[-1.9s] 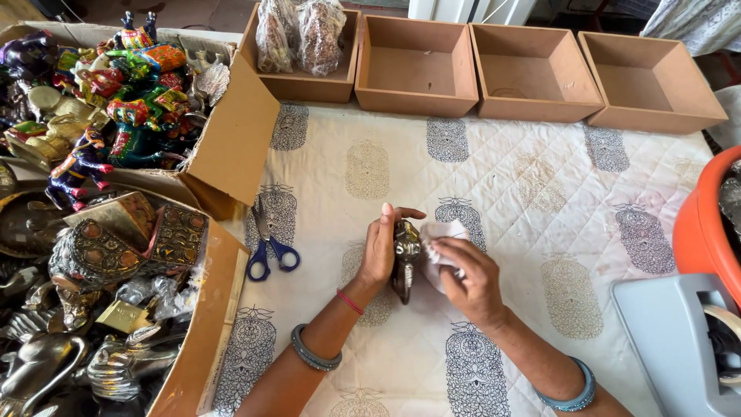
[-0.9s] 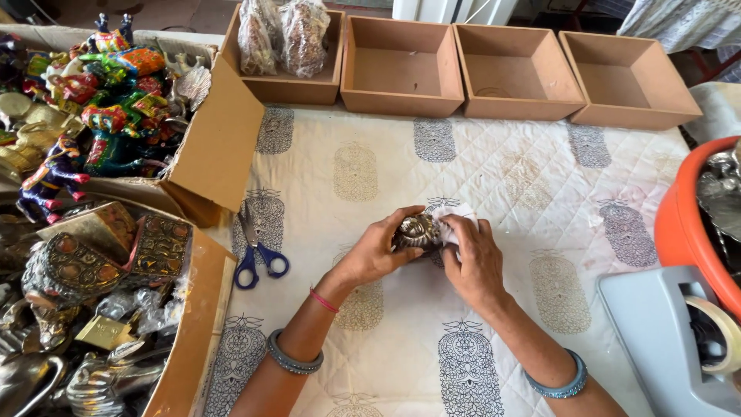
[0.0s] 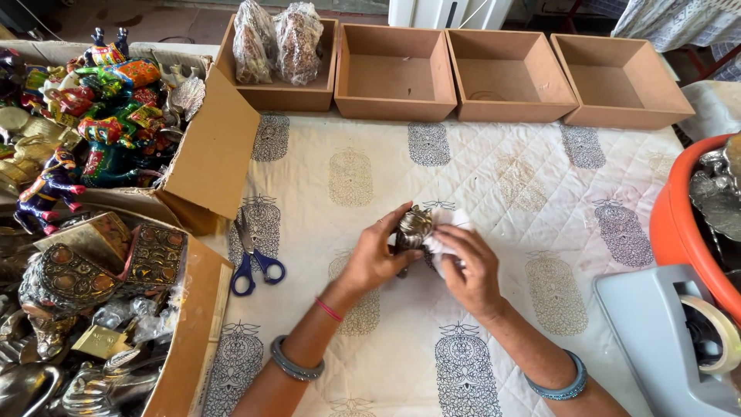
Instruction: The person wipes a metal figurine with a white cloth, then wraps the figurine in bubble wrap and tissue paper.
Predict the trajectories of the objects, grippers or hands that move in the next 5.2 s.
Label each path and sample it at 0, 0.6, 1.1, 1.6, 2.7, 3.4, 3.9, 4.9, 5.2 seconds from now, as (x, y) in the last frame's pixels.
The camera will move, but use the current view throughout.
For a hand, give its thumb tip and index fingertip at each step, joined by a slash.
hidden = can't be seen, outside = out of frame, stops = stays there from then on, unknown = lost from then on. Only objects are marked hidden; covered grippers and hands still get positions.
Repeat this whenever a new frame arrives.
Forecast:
white cloth: (448, 232) (438, 233) (436, 224) (451, 243) (456, 238) (452, 221) (450, 248) (472, 221) (451, 220)
left hand: (421, 257)/(408, 200) (408, 243)/(397, 198) (413, 259)/(403, 199) (418, 278)/(402, 204) (392, 232)/(387, 209) (417, 260)/(402, 224) (414, 261)/(400, 221) (410, 238)/(383, 203) (410, 244)/(402, 208)
right hand: (446, 250)/(437, 235) (428, 261)/(412, 237) (416, 253)/(417, 227) (443, 238)/(440, 221) (453, 241)/(455, 208) (451, 236)/(448, 209) (464, 251)/(448, 244) (477, 233)/(466, 223) (452, 243)/(442, 217)

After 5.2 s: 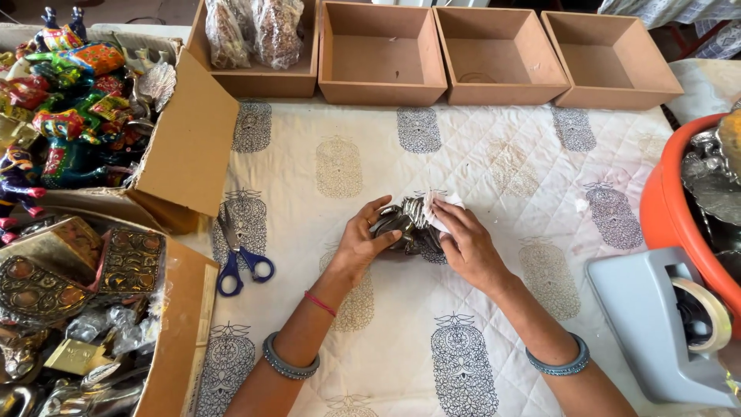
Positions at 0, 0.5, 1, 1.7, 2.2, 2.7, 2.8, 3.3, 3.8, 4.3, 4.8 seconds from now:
metal lion figurine: (408, 222) (407, 215) (421, 224) (420, 224) (416, 216) (420, 212) (411, 220) (407, 219) (403, 180) (381, 185) (370, 182)
white cloth: (442, 210) (442, 220) (487, 201) (455, 231) (437, 230) (430, 242) (452, 228) (445, 231) (526, 239) (533, 227) (553, 237)
left hand: (401, 236)/(391, 198) (402, 242)/(396, 181) (407, 251)/(418, 194) (417, 253)/(419, 217) (417, 246)/(412, 213) (409, 243)/(408, 208) (416, 243)/(409, 209) (414, 246)/(414, 217) (411, 206)/(407, 188) (399, 211)/(390, 198) (400, 209)/(390, 191)
right hand: (444, 233)/(433, 207) (442, 233)/(439, 205) (485, 215)/(479, 202) (457, 225)/(447, 201) (440, 247)/(448, 219) (433, 264)/(426, 241) (445, 248)/(444, 220) (455, 257)/(440, 249) (548, 232)/(543, 206) (551, 239)/(571, 214) outside

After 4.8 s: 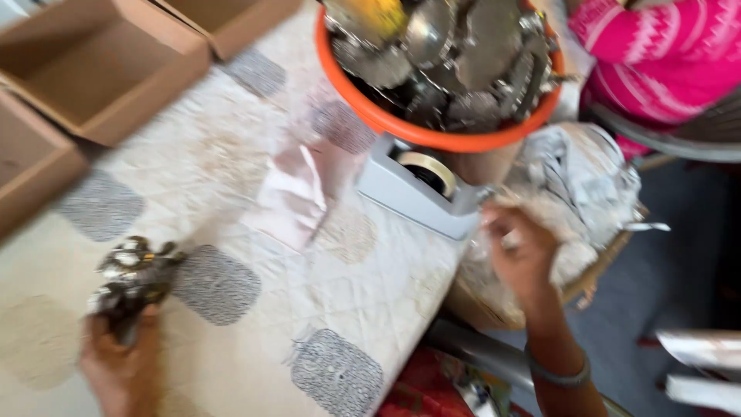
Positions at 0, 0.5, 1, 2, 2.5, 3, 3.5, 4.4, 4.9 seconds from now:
clear plastic wrap piece: hidden hidden hidden (469, 274) (445, 298) (367, 316) (321, 330) (221, 333) (208, 323)
right hand: (492, 223)/(488, 213) (497, 243)/(510, 199) (588, 256)/(585, 235) (592, 234)/(593, 218) (505, 275)/(514, 239) (548, 209)/(558, 210) (483, 250)/(487, 224) (234, 287)/(231, 288) (233, 259)/(232, 264)

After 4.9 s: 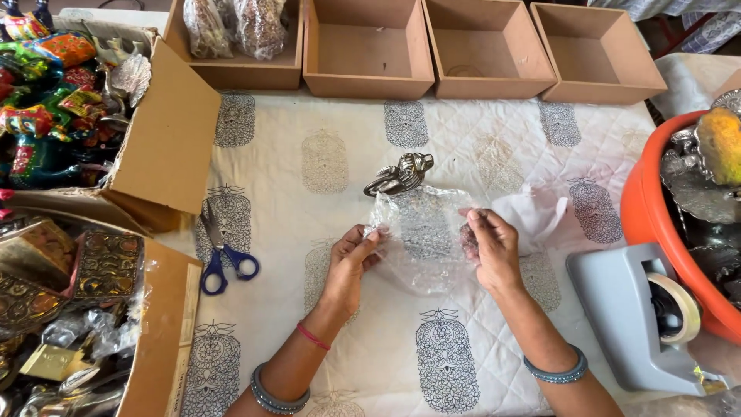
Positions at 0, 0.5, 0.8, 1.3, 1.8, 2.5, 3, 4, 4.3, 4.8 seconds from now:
clear plastic wrap piece: (423, 240) (418, 247) (415, 245) (393, 184) (398, 176) (415, 184) (413, 184) (404, 187) (411, 185) (414, 184)
left hand: (376, 235)/(379, 238) (373, 237)/(378, 232) (365, 227)/(370, 228) (339, 159)/(341, 166) (365, 172)/(352, 138) (404, 202)/(380, 149) (402, 205)/(380, 151) (407, 210)/(376, 150) (406, 213)/(371, 148) (400, 206)/(375, 148)
right hand: (472, 217)/(466, 219) (471, 223)/(459, 225) (468, 220)/(456, 224) (441, 144)/(433, 155) (429, 141)/(428, 157) (433, 156)/(431, 161) (423, 138)/(424, 125) (406, 163)/(400, 154) (431, 149)/(432, 163) (431, 143)/(434, 162)

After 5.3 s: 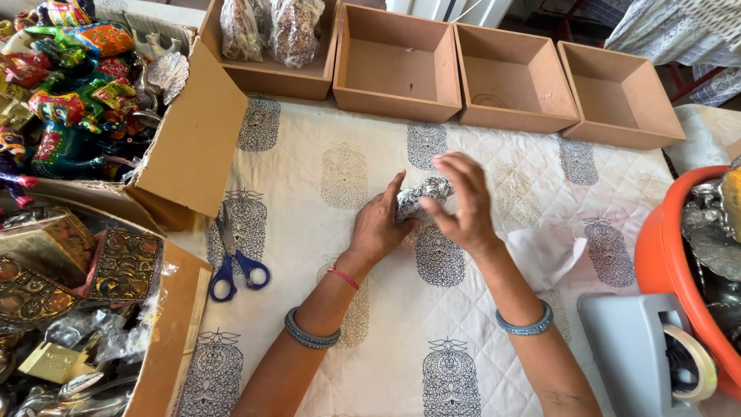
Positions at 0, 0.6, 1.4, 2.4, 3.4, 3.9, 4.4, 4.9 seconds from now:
metal lion figurine: (419, 198) (426, 197) (448, 179) (434, 187) (433, 196) (449, 217) stops
clear plastic wrap piece: (425, 200) (428, 201) (444, 188) (425, 194) (428, 205) (435, 189) (376, 260) (484, 316)
left hand: (415, 227)/(401, 169) (414, 231)/(403, 167) (415, 187)/(407, 158) (398, 194)/(400, 185) (402, 198)/(404, 189) (403, 171)/(414, 149) (396, 160)/(399, 145) (483, 340)/(518, 284)
right hand: (426, 191)/(438, 161) (418, 213)/(436, 155) (446, 183)/(455, 162) (421, 202)/(431, 168) (447, 183)/(434, 168) (438, 191)/(436, 169) (369, 265)/(361, 249) (480, 309)/(480, 285)

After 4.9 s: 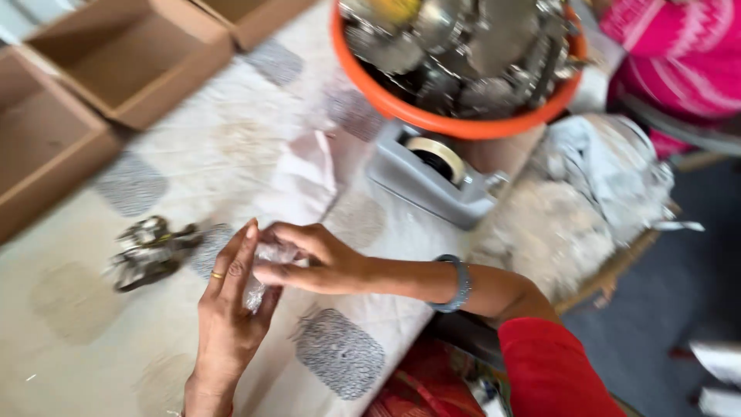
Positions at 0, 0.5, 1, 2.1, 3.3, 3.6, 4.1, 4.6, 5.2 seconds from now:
clear plastic wrap piece: (266, 271) (440, 277) (466, 280) (486, 306) hidden hidden hidden hidden hidden
crumpled clear plastic wrap piece: hidden hidden hidden (651, 228) (648, 289) (662, 283) (710, 249) (630, 268) (456, 242)
left hand: (286, 287)/(249, 230) (427, 271)/(450, 246) (457, 279)/(467, 246) (474, 289)/(481, 269) (511, 270)/(513, 276) (556, 299)/(598, 277) (529, 299)/(532, 292) (586, 277)/(567, 231) (405, 241)/(422, 238)
right hand: (263, 266)/(255, 244) (578, 304)/(581, 251) (580, 237)/(575, 227) (653, 261)/(643, 251) (695, 300)/(690, 277) (716, 278)/(689, 267) outside (620, 252)/(621, 227) (452, 289)/(464, 241)

